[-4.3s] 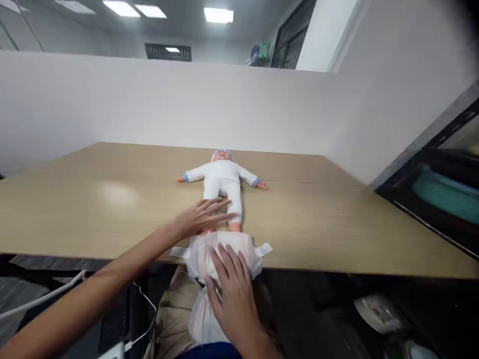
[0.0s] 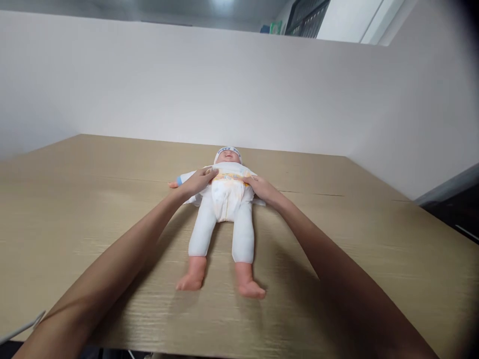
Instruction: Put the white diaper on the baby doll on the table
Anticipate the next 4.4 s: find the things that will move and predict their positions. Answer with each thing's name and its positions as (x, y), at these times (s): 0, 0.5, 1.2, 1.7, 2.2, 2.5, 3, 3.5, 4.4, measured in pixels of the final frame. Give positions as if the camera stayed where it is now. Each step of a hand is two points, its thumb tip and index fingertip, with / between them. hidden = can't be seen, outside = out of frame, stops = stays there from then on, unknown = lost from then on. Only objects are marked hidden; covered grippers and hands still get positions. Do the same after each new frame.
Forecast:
white diaper: (227, 195) (226, 198) (225, 208) (225, 216) (225, 216) (224, 216) (224, 215) (223, 207) (223, 211)
left hand: (222, 169)/(210, 179) (217, 167)/(214, 185) (215, 168)/(211, 168) (257, 202)/(252, 194) (254, 205)/(252, 193) (252, 205)/(251, 195) (250, 204)/(255, 187) (198, 187)/(196, 187) (196, 185)/(190, 198)
right hand: (240, 176)/(241, 185) (245, 176)/(247, 186) (263, 205)/(263, 203) (262, 211)/(269, 212) (263, 200)/(271, 210) (248, 190)/(257, 198) (250, 195)/(245, 192) (247, 211)/(240, 190) (203, 195)/(203, 186)

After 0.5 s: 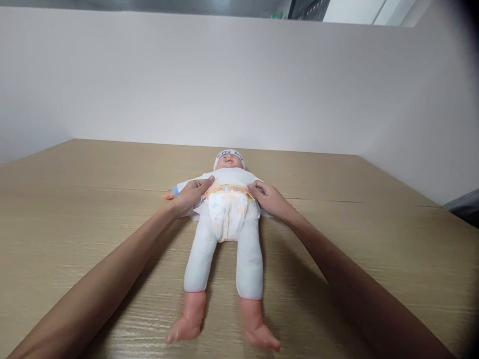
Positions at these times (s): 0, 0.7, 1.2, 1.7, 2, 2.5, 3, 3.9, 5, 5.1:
white diaper: (228, 209) (227, 221) (226, 230) (227, 232) (225, 233) (225, 233) (223, 222) stops
left hand: (216, 176)/(213, 195) (214, 178)/(209, 177) (263, 218)/(257, 207) (260, 221)/(257, 205) (257, 220)/(256, 208) (255, 220)/(261, 198) (194, 200)/(192, 198) (191, 199)/(184, 213) (204, 198)/(200, 194) (198, 201)/(197, 199)
right hand: (248, 185)/(251, 195) (270, 219)/(270, 216) (268, 224)/(276, 225) (271, 216)/(280, 226) (252, 202)/(263, 211) (255, 210)/(250, 205) (252, 230)/(243, 203) (200, 209)/(200, 199) (226, 189)/(221, 187) (231, 200)/(222, 200)

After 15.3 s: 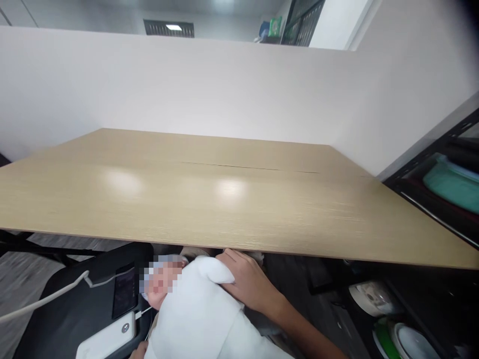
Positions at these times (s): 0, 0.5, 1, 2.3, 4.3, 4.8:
baby doll in white outfit: (206, 324) (216, 326) (237, 237) (227, 169) stops
right hand: (220, 276)/(217, 269) (264, 263)/(256, 250) (265, 209)/(268, 207) (253, 170)/(253, 163) unknown

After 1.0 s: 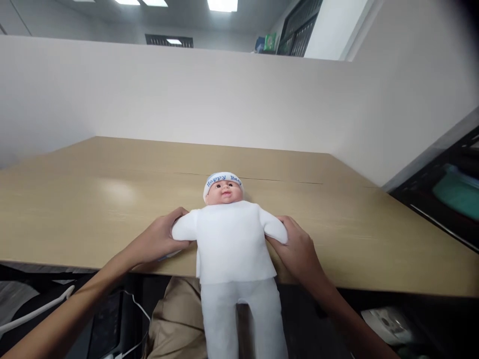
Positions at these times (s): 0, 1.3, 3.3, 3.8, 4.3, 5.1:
baby doll in white outfit: (235, 267) (223, 180) stops
white diaper: hidden hidden hidden (223, 301) (215, 291) (214, 284)
left hand: (188, 239)/(191, 224) (193, 178)/(191, 169) unknown
right hand: (267, 228)/(270, 225) (251, 181)/(251, 173) unknown

